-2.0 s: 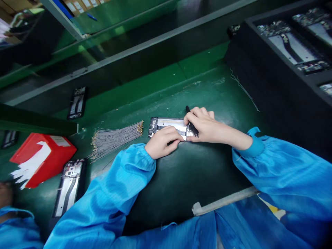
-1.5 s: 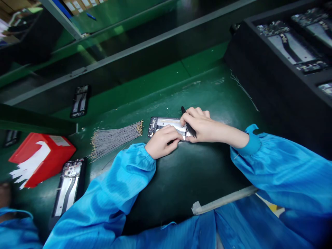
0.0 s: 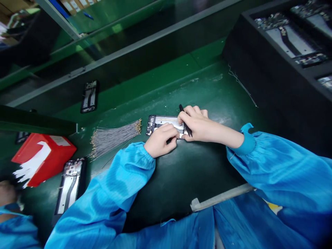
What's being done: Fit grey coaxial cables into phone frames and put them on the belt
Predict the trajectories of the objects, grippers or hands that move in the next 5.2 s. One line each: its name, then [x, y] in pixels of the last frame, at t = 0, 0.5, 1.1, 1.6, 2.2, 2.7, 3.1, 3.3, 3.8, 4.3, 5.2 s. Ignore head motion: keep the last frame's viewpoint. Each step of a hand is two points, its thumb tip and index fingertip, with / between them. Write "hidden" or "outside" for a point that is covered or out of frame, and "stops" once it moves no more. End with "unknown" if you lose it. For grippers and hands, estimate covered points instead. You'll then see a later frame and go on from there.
black tweezers: [186, 122] [182, 101] [190, 95] [173, 130] [177, 121] [180, 120] [178, 121] [180, 118] [179, 118] [179, 119] [174, 130]
black and silver phone frame: [173, 127] [170, 103] [221, 42] stops
black and silver phone frame: [90, 96] [90, 96] [127, 88] [187, 125] [189, 120] stops
left hand: [175, 137]/[179, 140] [128, 111]/[131, 109] [126, 106]/[118, 96] [146, 128]/[143, 123] [167, 130]/[168, 131] [163, 131]/[165, 132] stops
right hand: [184, 134]/[181, 124] [179, 115]/[178, 103] [185, 101]/[182, 97] [171, 143]/[167, 130] [173, 122]/[166, 120] [172, 126]/[170, 125] [171, 127]/[171, 128] [170, 125]/[169, 123] [170, 125]/[170, 125] [170, 124]/[170, 125] [168, 131]/[167, 134]

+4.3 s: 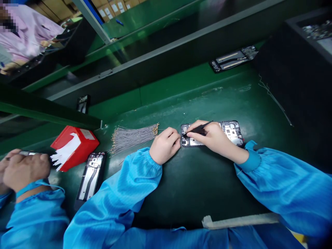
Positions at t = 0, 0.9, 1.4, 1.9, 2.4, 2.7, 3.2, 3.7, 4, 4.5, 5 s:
black tweezers: [198, 129] [192, 140] [258, 114] [239, 128] [244, 146] [242, 147] [240, 148] [241, 155] [238, 160] [220, 141] [217, 139]
black and silver phone frame: [212, 134] [213, 136] [218, 140] [207, 142] [198, 142] [199, 142] [199, 141] [199, 141] [203, 143] [199, 144] [199, 144]
grey coaxial cable: [179, 136] [179, 137] [182, 145] [187, 147] [187, 145] [188, 146] [188, 145] [188, 146] stops
left hand: [179, 139]/[181, 140] [180, 139]/[181, 140] [180, 148]/[184, 148] [191, 156]/[187, 157] [198, 152]/[196, 153] [199, 151]/[198, 154] [199, 152]/[198, 154] [199, 152]/[198, 154] [202, 153]/[200, 154] [203, 147]/[203, 149] [201, 156]/[208, 154]
right hand: [188, 133]/[187, 134] [186, 140]/[184, 143] [240, 116]/[241, 120] [228, 131]/[230, 134] [227, 150]/[225, 149] [225, 149]/[223, 148] [224, 151]/[223, 150] [225, 156]/[223, 156] [223, 158]/[219, 158] [214, 149]/[207, 138] [217, 148]/[206, 136]

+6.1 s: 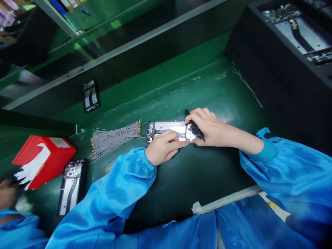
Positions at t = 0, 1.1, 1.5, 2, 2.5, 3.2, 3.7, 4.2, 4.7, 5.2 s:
black tweezers: [195, 126] [191, 125] [189, 127] [189, 127] [188, 127] [187, 128] [187, 127] [190, 126] [196, 94] [190, 104]
black and silver phone frame: [173, 132] [171, 136] [169, 137] [166, 137] [167, 136] [168, 139] [168, 140] [170, 145] [177, 70] [200, 19]
black and silver phone frame: [91, 95] [91, 95] [91, 95] [91, 95] [91, 95] [91, 95] [91, 95] [91, 95] [119, 79] [124, 77]
left hand: [180, 145]/[188, 143] [179, 145]/[184, 146] [179, 145]/[184, 146] [178, 141]/[182, 143] [178, 140]/[181, 143] [177, 141]/[181, 145] [177, 142]/[180, 146] [179, 144]/[182, 146] [141, 98]/[138, 94] [140, 90]/[138, 84]
right hand: [195, 139]/[187, 125] [188, 138]/[184, 124] [188, 138]/[182, 126] [186, 137]/[182, 127] [187, 138]/[182, 127] [187, 138]/[181, 127] [186, 138]/[182, 128] [183, 136]/[182, 126] [190, 99]/[189, 89] [187, 107]/[184, 102]

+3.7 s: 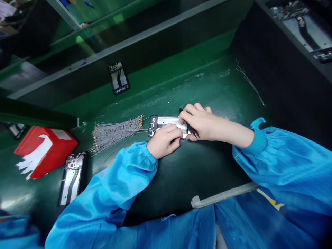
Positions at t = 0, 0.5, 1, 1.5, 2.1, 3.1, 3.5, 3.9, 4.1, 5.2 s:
black tweezers: [189, 124] [192, 122] [199, 90] [193, 100] [192, 101] [189, 118] [188, 119] [188, 118] [188, 117] [185, 126]
black and silver phone frame: [175, 127] [179, 130] [185, 62] [210, 8] stops
black and silver phone frame: [119, 77] [119, 77] [122, 71] [127, 70] [131, 67] [209, 116] [203, 115] [202, 115] [201, 115] [205, 117]
left hand: [179, 137]/[181, 141] [180, 139]/[183, 142] [143, 94]/[141, 89] [143, 86]/[141, 79] [150, 82]/[146, 78] [170, 127]/[171, 129] [171, 128]/[171, 131] [171, 128]/[170, 131] [171, 128]/[170, 132] [170, 130]/[169, 132]
right hand: [187, 134]/[183, 124] [184, 132]/[184, 122] [193, 95]/[193, 86] [189, 104]/[186, 98] [189, 104]/[186, 99] [180, 121]/[174, 120] [178, 123]/[177, 123] [179, 123]/[177, 123] [179, 122]/[177, 122] [181, 126]/[179, 127]

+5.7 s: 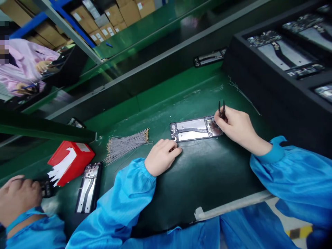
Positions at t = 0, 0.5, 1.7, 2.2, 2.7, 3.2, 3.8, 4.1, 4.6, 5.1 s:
black tweezers: [222, 113] [218, 135] [219, 135] [218, 148] [211, 135] [206, 138] [202, 138] [203, 137] [203, 136] [201, 135]
black and silver phone frame: [197, 129] [184, 129] [183, 128] [184, 128] [183, 138] [183, 137] [182, 137] [182, 137] [179, 137] [178, 137]
grey coaxial cable: [174, 142] [177, 142] [178, 143] [178, 143] [178, 145] stops
left hand: [177, 151]/[180, 151] [187, 145]/[186, 147] [189, 144]/[189, 146] [190, 145]/[189, 146] [192, 145]/[191, 146] [191, 147]/[197, 145] [193, 154]/[199, 150] [190, 151]/[196, 148] [186, 149]/[194, 149] [186, 150]/[193, 149]
right hand: [217, 117]/[218, 120] [207, 141]/[203, 139] [206, 142]/[205, 141] [206, 148]/[203, 150] [207, 139]/[199, 135] [204, 144]/[195, 137] [202, 144]/[194, 136] [204, 144]/[195, 136] [201, 144]/[195, 135] [200, 144]/[194, 134]

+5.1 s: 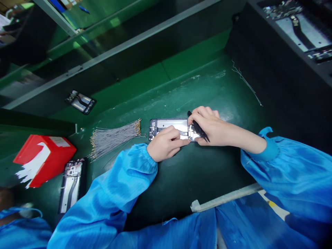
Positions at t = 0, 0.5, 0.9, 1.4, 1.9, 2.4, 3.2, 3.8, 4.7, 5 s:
black tweezers: [198, 127] [196, 127] [194, 126] [193, 127] [190, 129] [192, 127] [190, 103] [178, 124] [177, 123] [182, 123]
black and silver phone frame: [175, 131] [175, 132] [174, 132] [172, 132] [172, 132] [173, 133] [193, 44] stops
black and silver phone frame: [80, 102] [80, 102] [80, 102] [80, 102] [80, 102] [80, 102] [100, 91] [191, 112] [197, 126] [194, 125]
left hand: [182, 144]/[190, 142] [179, 141]/[186, 142] [180, 142]/[187, 144] [180, 139]/[184, 142] [178, 139]/[181, 142] [180, 142]/[182, 145] [123, 91]/[119, 89] [144, 135]/[146, 131] [165, 133]/[167, 134] [166, 133]/[167, 136]
right hand: [197, 137]/[190, 126] [191, 137]/[189, 124] [190, 137]/[188, 124] [188, 137]/[186, 126] [189, 136]/[183, 126] [187, 136]/[185, 125] [186, 106]/[184, 101] [176, 128]/[173, 126] [170, 129]/[167, 127] [174, 128]/[171, 128]

